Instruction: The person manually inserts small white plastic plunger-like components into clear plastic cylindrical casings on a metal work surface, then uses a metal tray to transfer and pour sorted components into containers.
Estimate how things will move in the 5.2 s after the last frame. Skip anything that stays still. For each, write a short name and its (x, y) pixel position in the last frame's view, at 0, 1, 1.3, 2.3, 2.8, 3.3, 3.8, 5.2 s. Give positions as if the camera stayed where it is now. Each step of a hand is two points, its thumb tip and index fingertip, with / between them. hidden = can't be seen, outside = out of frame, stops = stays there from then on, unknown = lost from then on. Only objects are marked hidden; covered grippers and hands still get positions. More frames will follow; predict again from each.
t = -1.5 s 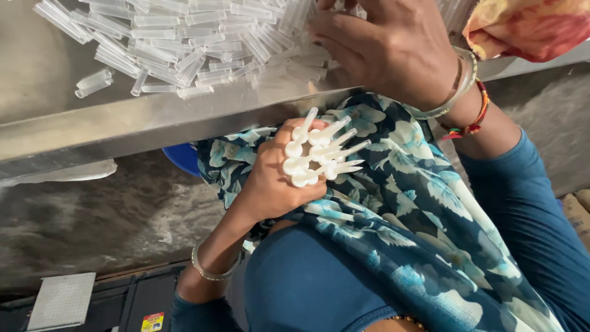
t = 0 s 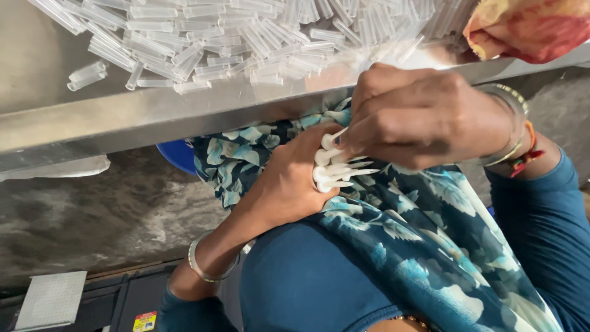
bunch of white-tipped plastic droppers: (334, 166) (307, 151) (304, 152) (292, 145) (298, 149) (286, 143) (283, 139) (287, 134)
left hand: (341, 180)/(337, 125) (320, 176)/(307, 114) (320, 174)/(312, 120) (313, 170)/(297, 114) (317, 172)/(305, 115) (309, 169)/(294, 111) (308, 167)/(295, 107) (313, 164)/(293, 104)
right hand: (360, 155)/(345, 148) (344, 37)/(327, 20) (353, 40)/(344, 21) (331, 40)/(323, 28) (351, 142)/(356, 128) (345, 54)/(347, 44) (375, 122)/(367, 115) (371, 132)/(366, 121)

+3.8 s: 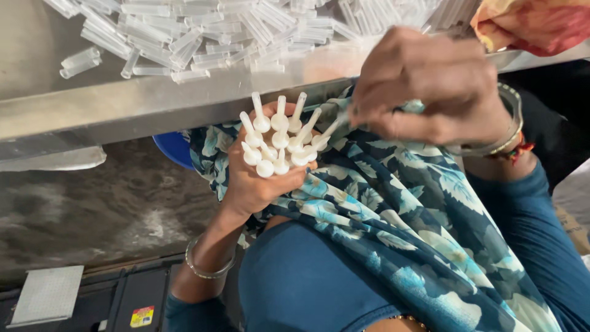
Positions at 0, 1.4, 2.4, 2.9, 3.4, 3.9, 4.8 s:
bunch of white-tipped plastic droppers: (280, 141) (285, 136) (294, 136) (306, 138) (309, 135) (301, 132) (307, 138)
left hand: (306, 168)/(292, 109) (311, 166)/(291, 106) (316, 164)/(298, 110) (321, 166)/(288, 88) (335, 163)/(275, 80) (319, 166)/(273, 80) (324, 167)/(273, 82)
right hand: (369, 122)/(361, 115) (366, 132)/(360, 122) (355, 33)/(358, 26) (337, 148)/(344, 135) (331, 166)/(328, 162) (365, 27)/(354, 11) (342, 144)/(340, 133)

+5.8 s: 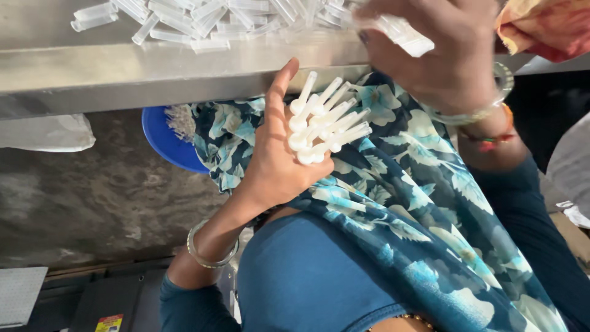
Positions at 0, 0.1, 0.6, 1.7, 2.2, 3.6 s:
bunch of white-tipped plastic droppers: (320, 124) (322, 125) (334, 134) (310, 125) (314, 123) hidden
left hand: (329, 155)/(290, 61) (330, 154)/(289, 60) (339, 159)/(306, 66) (328, 157)/(283, 64) (333, 154)/(288, 63) outside
right hand: (368, 28)/(371, 17) (376, 81)/(369, 69) (363, 158)/(358, 145) (356, 140)/(344, 126) (350, 151)/(336, 136) (409, 24)/outside

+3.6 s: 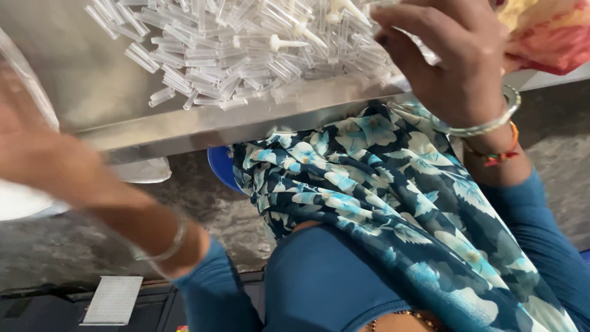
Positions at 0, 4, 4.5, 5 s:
left hand: (93, 51)/(32, 32) outside outside outside

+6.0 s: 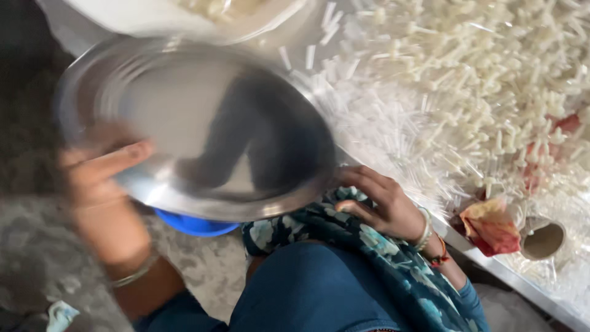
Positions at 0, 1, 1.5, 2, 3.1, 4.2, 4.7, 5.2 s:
round steel tray: (198, 127) hidden hidden (120, 81) (122, 95) (97, 102) (65, 130) outside
heap of clear plastic caps: hidden hidden hidden hidden hidden (122, 98) (92, 124) (19, 121)
left hand: (132, 150)/(136, 145) (77, 63)/(74, 64) (107, 66)/(95, 68) (118, 81)/(107, 73) (150, 115)/(148, 115) (143, 132)/(138, 128) (124, 162)/(115, 158) (57, 175)/(33, 158)
right hand: (347, 204)/(343, 177) (255, 132)/(232, 112) (269, 128)/(244, 109) (260, 123)/(238, 104) (262, 124)/(239, 105) (257, 120)/(234, 100) (257, 120)/(233, 98) (248, 117)/(222, 93)

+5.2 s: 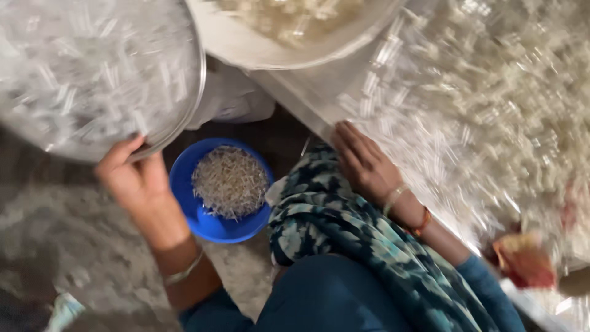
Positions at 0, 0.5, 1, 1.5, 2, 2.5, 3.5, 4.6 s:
round steel tray: (92, 65) (381, 32) (554, 51) outside (528, 30) (493, 86) (170, 19) hidden
heap of clear plastic caps: (92, 60) (330, 23) (476, 106) (456, 133) stops
left hand: (136, 139)/(116, 112) (337, 125)/(335, 73) (508, 115)/(525, 80) outside (472, 91)/outside (430, 103)/(414, 54) (156, 43)/(132, 26) (175, 5)/outside
right hand: (342, 159)/(335, 133) (424, 162)/(459, 131) (538, 150)/outside (556, 150)/outside (534, 166)/(583, 151) (534, 173)/(540, 143) (373, 130)/(379, 104) (371, 154)/(371, 129)

